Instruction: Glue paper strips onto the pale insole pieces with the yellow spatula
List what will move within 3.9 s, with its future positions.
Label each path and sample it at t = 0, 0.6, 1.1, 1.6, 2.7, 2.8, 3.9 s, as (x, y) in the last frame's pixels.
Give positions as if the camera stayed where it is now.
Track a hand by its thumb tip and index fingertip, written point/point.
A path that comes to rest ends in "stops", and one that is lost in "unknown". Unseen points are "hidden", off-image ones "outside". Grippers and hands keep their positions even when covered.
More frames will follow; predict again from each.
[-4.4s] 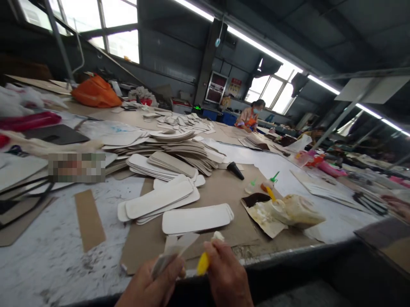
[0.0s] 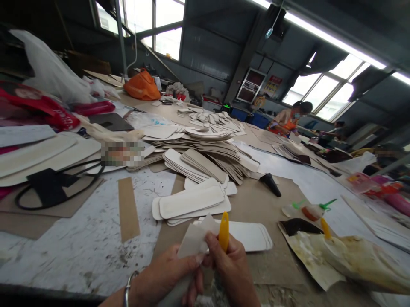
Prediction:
yellow glue spatula: (223, 240) (267, 247) (220, 228) (210, 229) (256, 231) (255, 230) (276, 241)
bunch of paper strips: (187, 254) (182, 276) (183, 232) (184, 229) (187, 230) (187, 231) (179, 233)
pale insole piece: (237, 236) (237, 236) (237, 236) (237, 236) (237, 236) (237, 236) (227, 237)
single paper strip: hidden (237, 283) (235, 245) (234, 247) (224, 240) (223, 240) (227, 238)
left hand: (207, 255)/(205, 272) (200, 285)/(191, 300) (198, 233)/(192, 236) (201, 229)/(193, 236) (200, 232)/(190, 242) (201, 234)/(190, 244) (198, 231)/(186, 245)
right hand: (209, 236)/(209, 253) (257, 235)/(255, 242) (210, 236)/(219, 238) (206, 235)/(212, 235) (254, 233)/(258, 236) (254, 233)/(258, 236) (263, 234)/(266, 248)

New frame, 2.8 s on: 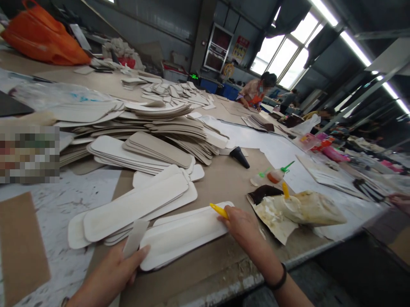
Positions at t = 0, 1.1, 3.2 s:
yellow glue spatula: (223, 212) (242, 222) (218, 224)
bunch of paper strips: (131, 247) (106, 264) (34, 277)
pale insole piece: (186, 237) (185, 239) (152, 236)
single paper strip: (186, 238) (189, 237) (161, 231)
left hand: (152, 245)/(138, 262) (138, 251)/(123, 273) (76, 249)/(75, 263)
right hand: (221, 216)/(226, 217) (229, 218)/(233, 230) (195, 218)/(206, 230)

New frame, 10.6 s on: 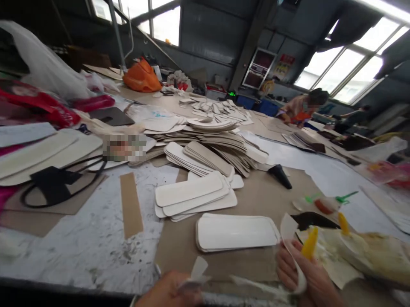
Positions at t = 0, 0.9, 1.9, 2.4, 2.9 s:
yellow glue spatula: (306, 254) (220, 225) (277, 230) (269, 227) (276, 227)
bunch of paper strips: (194, 277) (187, 229) (190, 225) stops
single paper strip: (298, 277) (239, 255) (229, 235) stops
left hand: (207, 289)/(196, 306) (200, 233)/(196, 231) (202, 230)/(194, 233) (206, 228)/(196, 234) (206, 230)/(197, 234)
right hand: (282, 244)/(286, 250) (217, 230)/(220, 236) (273, 233)/(272, 237) (269, 231)/(269, 233) (277, 230)/(277, 232)

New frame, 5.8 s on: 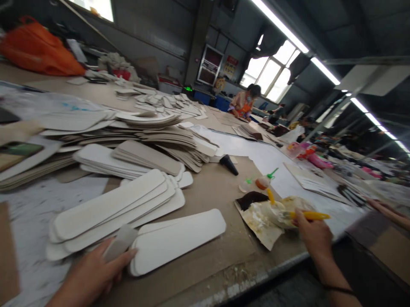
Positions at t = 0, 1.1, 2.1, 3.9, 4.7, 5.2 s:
yellow glue spatula: (302, 216) (184, 237) (216, 240) (226, 227) (163, 233) (211, 233)
bunch of paper strips: (117, 247) (113, 256) (111, 256) hidden (111, 255) (112, 253)
single paper strip: hidden hidden hidden (213, 272) (182, 258) (175, 248)
left hand: (138, 249)/(127, 256) (130, 257)/(124, 268) (129, 256)/(117, 277) unknown
right hand: (297, 212)/(302, 225) (175, 232)/(180, 234) (206, 239)/(202, 237) (204, 225)/(208, 233) (157, 241)/(161, 246) (204, 237)/(206, 240)

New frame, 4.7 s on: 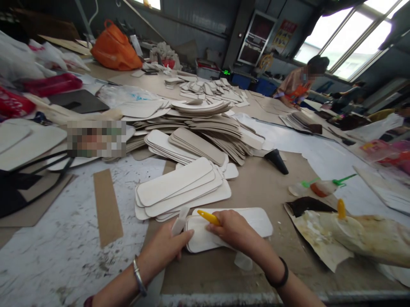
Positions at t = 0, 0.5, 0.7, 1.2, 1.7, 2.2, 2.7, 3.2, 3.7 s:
yellow glue spatula: (215, 220) (263, 234) (273, 225) (261, 219) (278, 217) (292, 226) (303, 234) (278, 230) (232, 172)
bunch of paper strips: (177, 228) (177, 226) (177, 227) (178, 225) (179, 226) (178, 228) (161, 234) (141, 234) (110, 203)
pale insole piece: (229, 229) (229, 229) (229, 229) (229, 229) (229, 229) (232, 232) (227, 238) (207, 233) (181, 189)
single paper strip: (237, 251) (229, 238) (225, 234) (224, 233) (226, 234) (231, 232) (228, 236) (210, 231) (182, 190)
left hand: (194, 230)/(190, 234) (194, 229)/(185, 237) (194, 229)/(184, 236) (196, 229)/(183, 238) (196, 229)/(186, 236) (193, 233)/(187, 236) (182, 231)/(172, 242) (164, 228)/(156, 245) (131, 191)/(129, 204)
right hand: (210, 226)/(214, 232) (256, 235)/(256, 238) (270, 227)/(267, 228) (265, 221)/(264, 223) (273, 218)/(274, 222) (276, 222)/(279, 228) (279, 228)/(281, 235) (260, 222)/(264, 233) (225, 172)/(227, 180)

